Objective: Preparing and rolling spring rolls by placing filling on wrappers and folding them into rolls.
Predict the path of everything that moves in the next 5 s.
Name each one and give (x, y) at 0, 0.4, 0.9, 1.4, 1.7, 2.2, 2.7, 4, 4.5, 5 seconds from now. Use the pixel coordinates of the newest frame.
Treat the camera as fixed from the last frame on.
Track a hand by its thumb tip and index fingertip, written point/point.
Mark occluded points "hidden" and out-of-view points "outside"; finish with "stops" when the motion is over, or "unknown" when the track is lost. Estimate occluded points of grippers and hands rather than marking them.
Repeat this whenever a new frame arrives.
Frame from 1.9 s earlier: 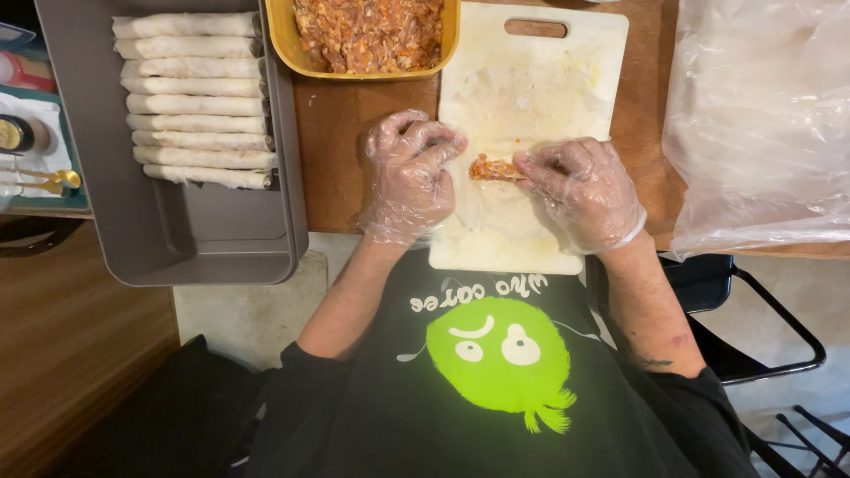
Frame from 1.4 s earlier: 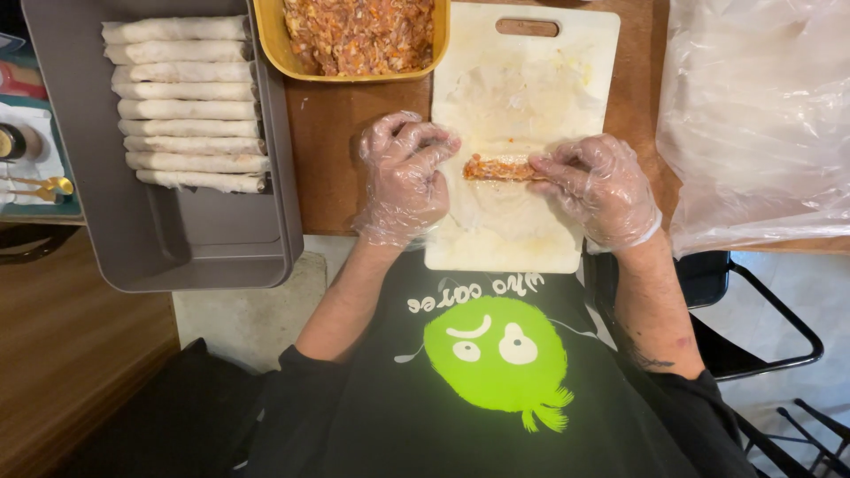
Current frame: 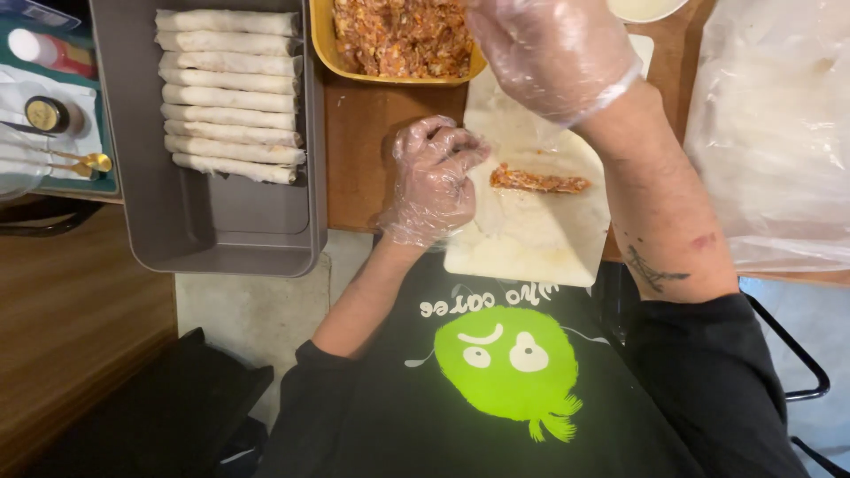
strip of meat filling: (539, 181) (508, 176) (507, 179) (529, 180) (535, 180) (545, 181) (547, 181) (529, 179) (501, 179) (547, 180)
left hand: (455, 180)/(490, 151) (453, 177)/(490, 159) (456, 175)/(494, 159) (457, 175)/(496, 160) (457, 174)/(495, 161) (461, 174)/(498, 161) (463, 175)/(499, 159) (460, 150)/(490, 160) (459, 149)/(489, 158) (454, 162)/(495, 151)
right hand: (500, 14)/(504, 35) (502, 187)/(501, 164) (505, 183)/(507, 173) (544, 189)/(542, 175) (557, 191)/(557, 173) (593, 194)/(592, 182) (595, 186)/(592, 178) (519, 183)/(526, 164) (498, 186)/(502, 168) (565, 197)/(571, 157)

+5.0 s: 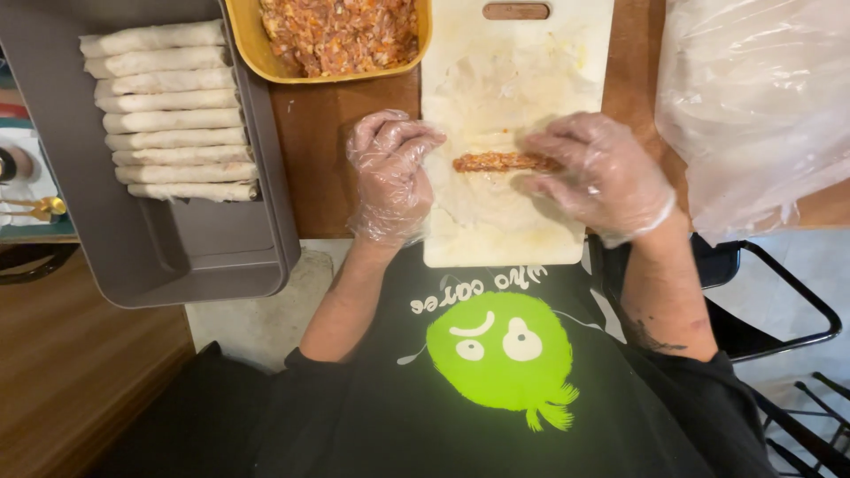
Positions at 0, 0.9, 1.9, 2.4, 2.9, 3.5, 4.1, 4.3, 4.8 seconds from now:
strip of meat filling: (506, 162) (506, 160) (507, 160) (511, 160) (501, 164) (501, 164) (501, 161) (498, 163) (456, 170)
left hand: (404, 157)/(444, 140) (420, 139)/(447, 146) (401, 160)/(441, 141) (403, 157)/(441, 141) (393, 161)/(433, 145) (391, 152)/(421, 158) (404, 145)/(435, 154) stops
right hand: (527, 178)/(527, 135) (549, 160)/(546, 148) (540, 125)/(541, 119) (573, 159)/(579, 150) (564, 45)/(585, 8) (455, 50)/(426, 43) (545, 167)/(542, 158) (534, 167)/(533, 162) (469, 171)/(472, 169)

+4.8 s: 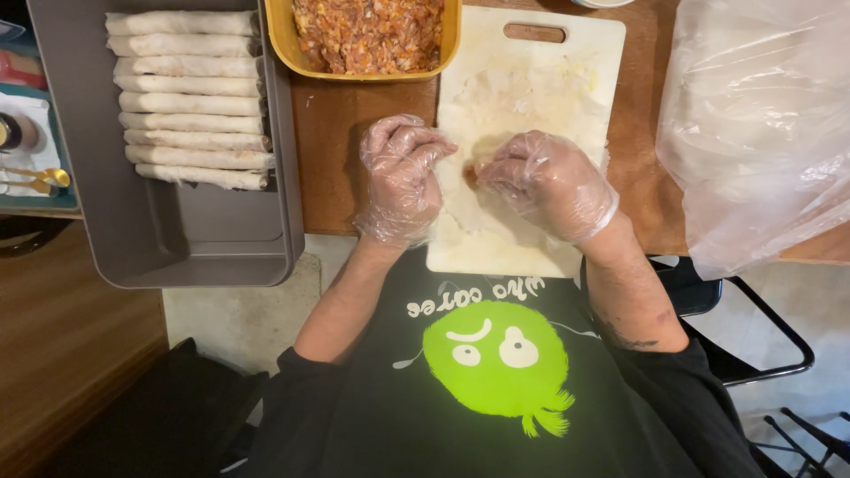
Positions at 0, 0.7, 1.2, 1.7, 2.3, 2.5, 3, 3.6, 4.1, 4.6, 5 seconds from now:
strip of meat filling: (473, 174) (468, 172) (530, 170) (530, 170) (524, 170) (523, 170) (492, 170) (483, 209) (480, 228) (512, 209) (515, 178)
left hand: (425, 148)/(455, 157) (423, 144)/(453, 153) (461, 129)/(446, 137) (458, 130)/(442, 148) (456, 132)/(442, 140) (459, 136)/(437, 133) (458, 141)/(431, 129) (457, 188)/(435, 157) (457, 184)/(430, 161) (454, 180)/(443, 168) (447, 157)/(427, 143)
right hand: (485, 176)/(488, 175) (470, 176)/(474, 166) (618, 128)/(623, 109) (606, 148)/(609, 123) (562, 178)/(568, 165) (554, 175)/(559, 167) (509, 176)/(507, 160) (497, 203)/(502, 182) (509, 223)/(503, 201) (542, 205)/(552, 194) (560, 186)/(560, 169)

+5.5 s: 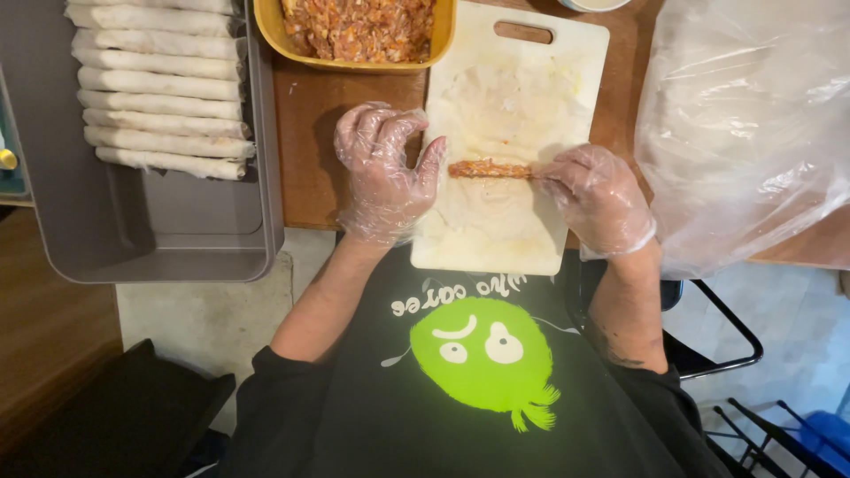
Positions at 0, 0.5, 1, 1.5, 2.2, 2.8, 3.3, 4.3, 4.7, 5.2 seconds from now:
strip of meat filling: (499, 170) (503, 170) (505, 170) (505, 170) (460, 167) (447, 168) (504, 166) stops
left hand: (445, 139)/(423, 127) (447, 141)/(424, 129) (451, 140)/(429, 128) (447, 139)/(424, 127) (428, 138)/(415, 128) (415, 134)/(409, 125) (467, 233)/(472, 198) (473, 207)/(460, 209) (478, 192)/(469, 198) (448, 200)/(459, 196)
right hand: (541, 172)/(545, 174) (554, 169)/(561, 172) (543, 179)/(548, 166) (562, 178)/(558, 163) (477, 169)/(476, 175) (452, 173)/(451, 169) (590, 182)/(595, 166) (538, 225)/(543, 221) (524, 230)/(532, 205) (534, 215)/(536, 205)

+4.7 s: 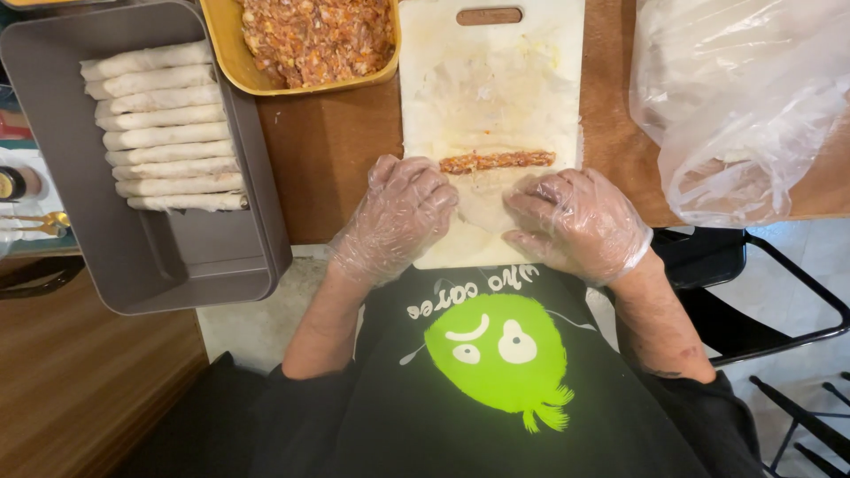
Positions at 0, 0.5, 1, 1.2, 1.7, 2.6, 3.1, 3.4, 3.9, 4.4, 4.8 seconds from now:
thin white spring roll wrapper: (491, 138) (457, 146) (479, 128) (485, 124) (494, 120) (497, 132) (494, 130) stops
strip of meat filling: (497, 161) (497, 161) (497, 152) (496, 149) (499, 153) (505, 161) (522, 161) (533, 162) (482, 166) hidden hidden
left hand: (452, 197)/(446, 204) (428, 209)/(436, 203) (435, 127)/(426, 124) (441, 120)/(435, 108) (471, 167)/(484, 144) (481, 177)/(491, 160) (518, 171)/(535, 158) (516, 176)/(523, 142) (475, 181)/(466, 168) (538, 203)/(551, 156) (546, 203)/(559, 153)
right hand: (509, 228)/(513, 202) (518, 212)/(518, 201) (531, 101)/(529, 80) (533, 94)/(535, 67) (509, 161)/(495, 145) (539, 161)/(532, 161) (529, 72)/(534, 56) (558, 78)/(557, 71) (502, 177)/(498, 164) (576, 135)/(592, 118) (569, 149)/(589, 135)

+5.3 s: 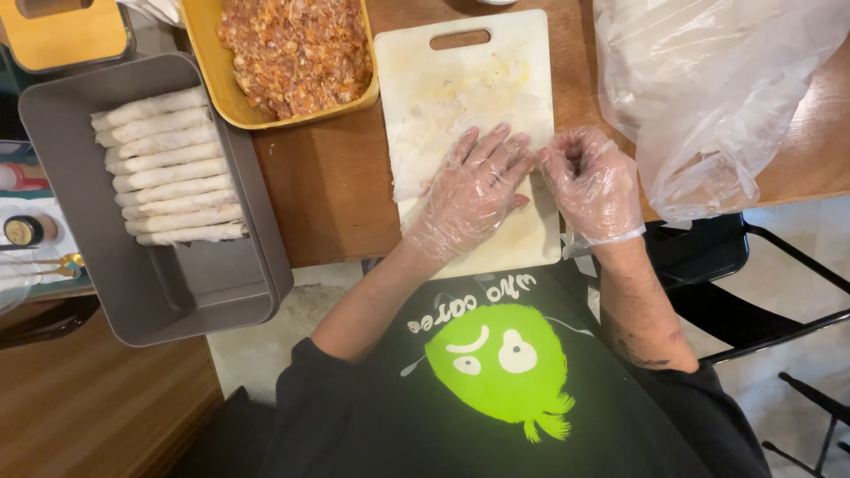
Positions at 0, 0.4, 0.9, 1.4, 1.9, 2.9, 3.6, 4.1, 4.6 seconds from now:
thin white spring roll wrapper: (462, 135) (463, 134) (467, 132) (464, 138) (452, 140) (438, 131) (453, 121) (467, 134) (474, 130)
strip of meat filling: hidden hidden hidden (431, 186) (422, 182) hidden hidden (482, 171) (483, 169)
left hand: (529, 203)/(532, 155) (526, 204)/(529, 158) (530, 209)/(553, 163) (520, 207)/(530, 175) (402, 203)/(385, 179) (390, 188)/(398, 189) (442, 205)/(431, 168) (420, 162)/(422, 130) (452, 197)/(441, 168)
right hand: (543, 149)/(558, 144) (542, 157)/(553, 122) (570, 131)/(563, 99) (561, 65)/(553, 36) (460, 196)/(434, 173) (441, 192)/(418, 166) (469, 165)/(417, 140) (544, 152)/(503, 125) (532, 177)/(525, 160)

